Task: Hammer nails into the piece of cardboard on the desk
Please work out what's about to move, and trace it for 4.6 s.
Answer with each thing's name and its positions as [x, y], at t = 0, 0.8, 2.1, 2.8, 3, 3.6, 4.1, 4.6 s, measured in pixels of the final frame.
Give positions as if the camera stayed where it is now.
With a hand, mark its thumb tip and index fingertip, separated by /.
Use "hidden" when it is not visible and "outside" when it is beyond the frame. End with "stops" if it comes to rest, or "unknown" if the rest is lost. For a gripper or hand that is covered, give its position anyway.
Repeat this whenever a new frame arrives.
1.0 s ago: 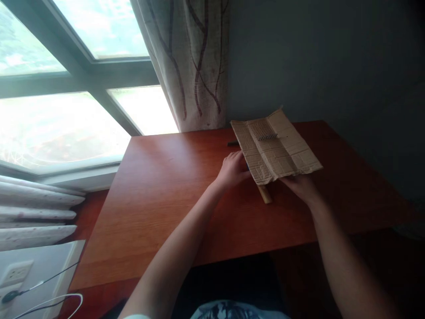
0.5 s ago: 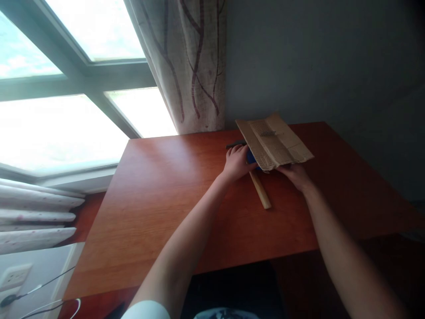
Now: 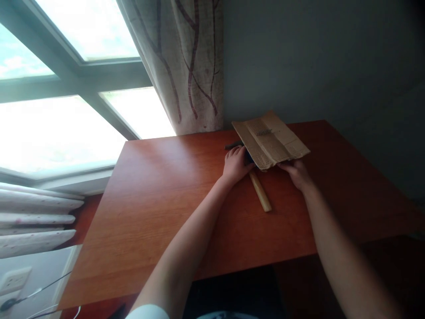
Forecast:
left hand: [252, 164]/[249, 149] [217, 174]/[221, 169] [219, 174]/[223, 171] [210, 173]/[215, 164] [212, 175]/[218, 166] [213, 176]/[221, 170] stops
right hand: [276, 162]/[279, 153] [282, 161]/[281, 168] [283, 165]/[280, 172] [207, 167]/[205, 172] [204, 167]/[206, 179] stops

